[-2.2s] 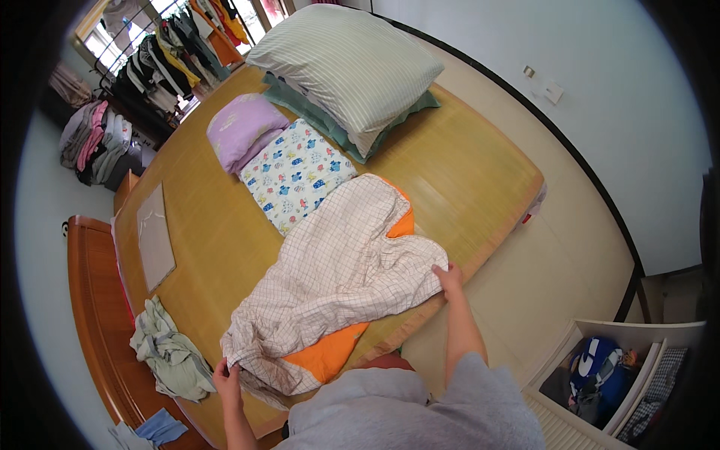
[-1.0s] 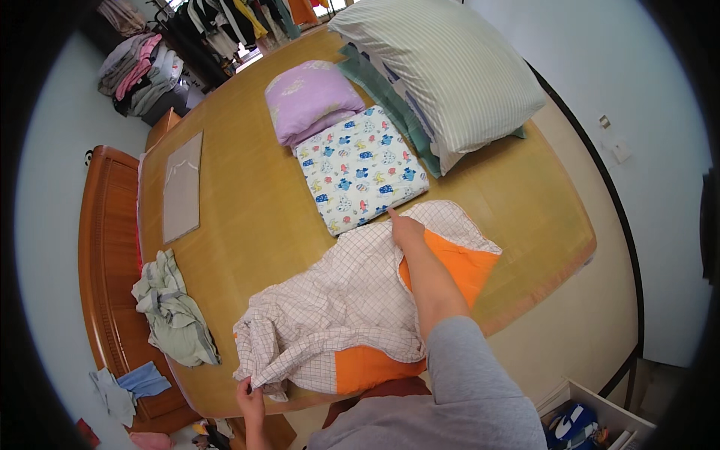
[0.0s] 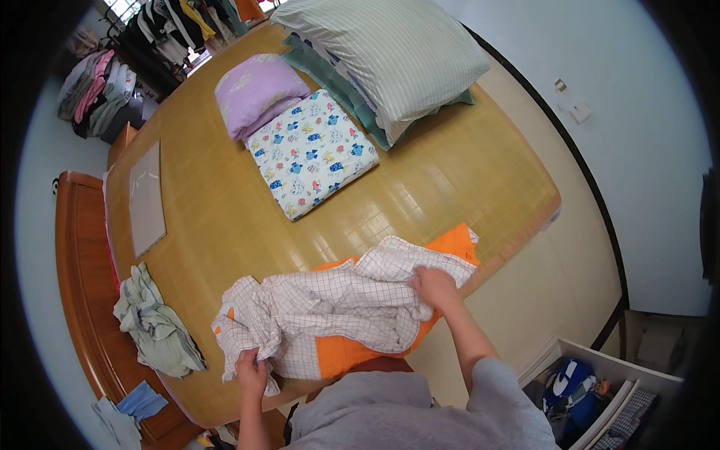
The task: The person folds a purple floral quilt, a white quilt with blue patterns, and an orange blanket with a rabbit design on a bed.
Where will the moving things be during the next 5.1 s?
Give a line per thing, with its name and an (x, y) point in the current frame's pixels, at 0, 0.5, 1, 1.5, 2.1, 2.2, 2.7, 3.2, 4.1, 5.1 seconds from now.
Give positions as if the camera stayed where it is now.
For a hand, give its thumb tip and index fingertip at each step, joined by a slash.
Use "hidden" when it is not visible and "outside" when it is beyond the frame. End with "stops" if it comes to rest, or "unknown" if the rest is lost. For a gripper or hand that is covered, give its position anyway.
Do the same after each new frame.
orange and checkered rabbit blanket: (343, 309) (342, 309) (354, 310) (343, 316) (314, 327) (302, 322) (259, 314) (299, 334) (292, 291) (312, 283)
left hand: (260, 361)/(257, 351) (256, 369)/(251, 358) (249, 361)/(244, 352) (260, 366)/(256, 357) (198, 362)/(195, 356) (172, 351)/(167, 344) (199, 387)/(191, 378) (227, 386)/(226, 379) (246, 399)/(242, 391) (270, 384)/(273, 386)
right hand: (416, 282)/(419, 275) (399, 239)/(397, 236) (452, 304)/(443, 293) (435, 310)/(435, 298) (531, 161)/(528, 144) (565, 128)/(564, 115) (537, 237)/(532, 227) (498, 263)/(501, 260) (577, 200)/(576, 195) (366, 335)/(359, 328)

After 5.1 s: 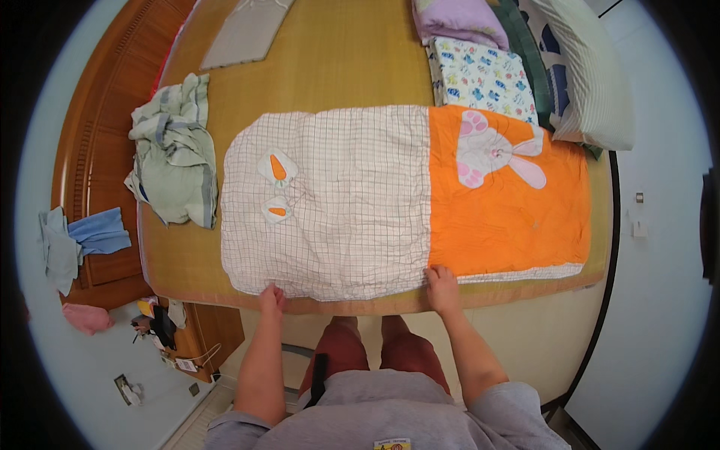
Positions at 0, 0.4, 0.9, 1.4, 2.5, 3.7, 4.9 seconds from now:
orange and checkered rabbit blanket: (405, 200) (405, 206) (411, 218) (388, 215) (377, 201) (382, 214) (404, 219)
left hand: (274, 283)/(276, 287) (254, 268)/(257, 270) (245, 302)/(238, 296) (222, 212)/(225, 212) (256, 179)/(266, 176) (233, 265)/(233, 261) (264, 297)/(271, 297)
right hand: (431, 282)/(429, 271) (434, 294)/(435, 288) (437, 299)/(438, 297) (375, 256)/(389, 229) unknown

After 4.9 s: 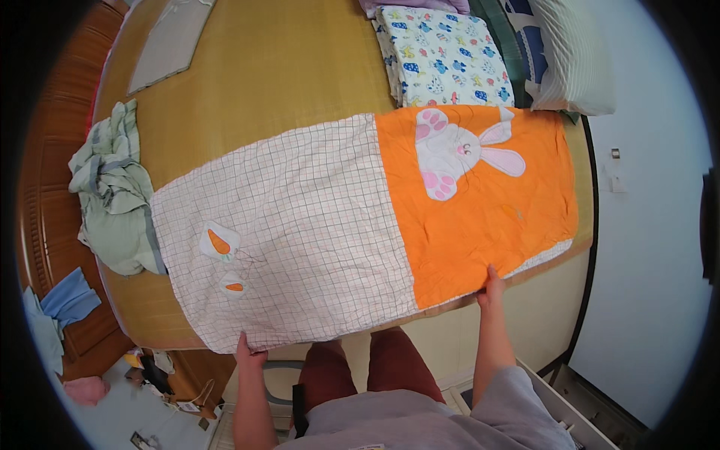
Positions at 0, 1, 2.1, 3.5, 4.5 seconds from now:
orange and checkered rabbit blanket: (371, 219) (366, 198) (361, 240) (398, 218) (404, 226)
left hand: (241, 331)/(248, 327) (151, 257)/(154, 255) (241, 308)/(244, 300) (464, 251)/(478, 230) (426, 228)/(413, 212)
right hand: (487, 263)/(482, 259) (516, 142)/(509, 144) (389, 274)/(395, 251) (521, 254)/(518, 252) (554, 199)/(550, 198)

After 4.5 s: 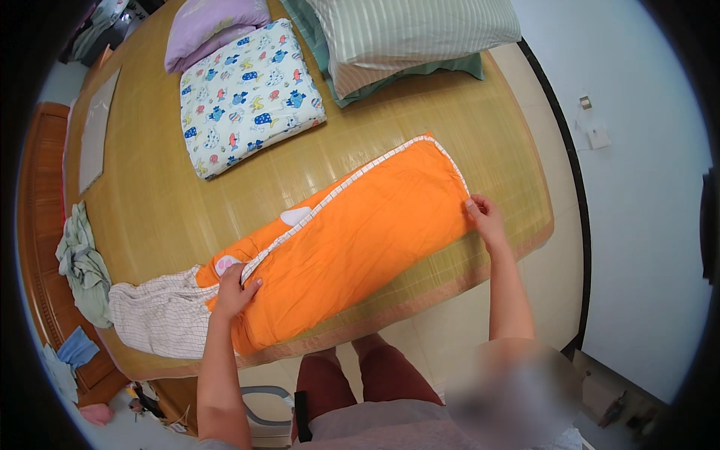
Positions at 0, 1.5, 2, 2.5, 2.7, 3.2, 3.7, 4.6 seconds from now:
orange and checkered rabbit blanket: (298, 264) (299, 269) (317, 268) (309, 268) (297, 263) (297, 263) (279, 254) (237, 276)
left hand: (259, 283)/(248, 267) (257, 269)/(240, 244) (269, 285)/(257, 259) (280, 280)/(261, 258) (281, 279)/(262, 257) (231, 297)/(224, 278) (146, 319)/(134, 318) (124, 326)/(124, 308)
right hand: (468, 202)/(468, 199) (522, 210)/(526, 203) (393, 263)/(381, 245) (484, 201)/(492, 184) (472, 200)/(481, 183) (263, 316)/(248, 296) (219, 303)/(213, 283) (214, 311)/(214, 285)

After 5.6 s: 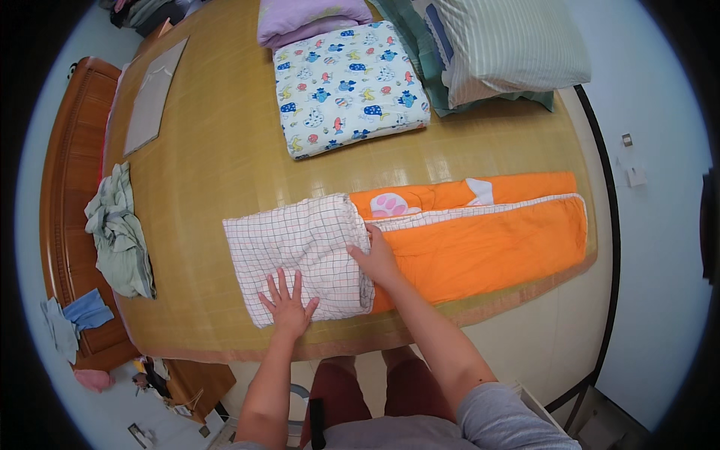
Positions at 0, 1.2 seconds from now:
orange and checkered rabbit blanket: (405, 247) (445, 233)
left hand: (316, 301)/(296, 274) (398, 300)/(394, 265)
right hand: (352, 246)/(369, 224) (532, 266)/(539, 256)

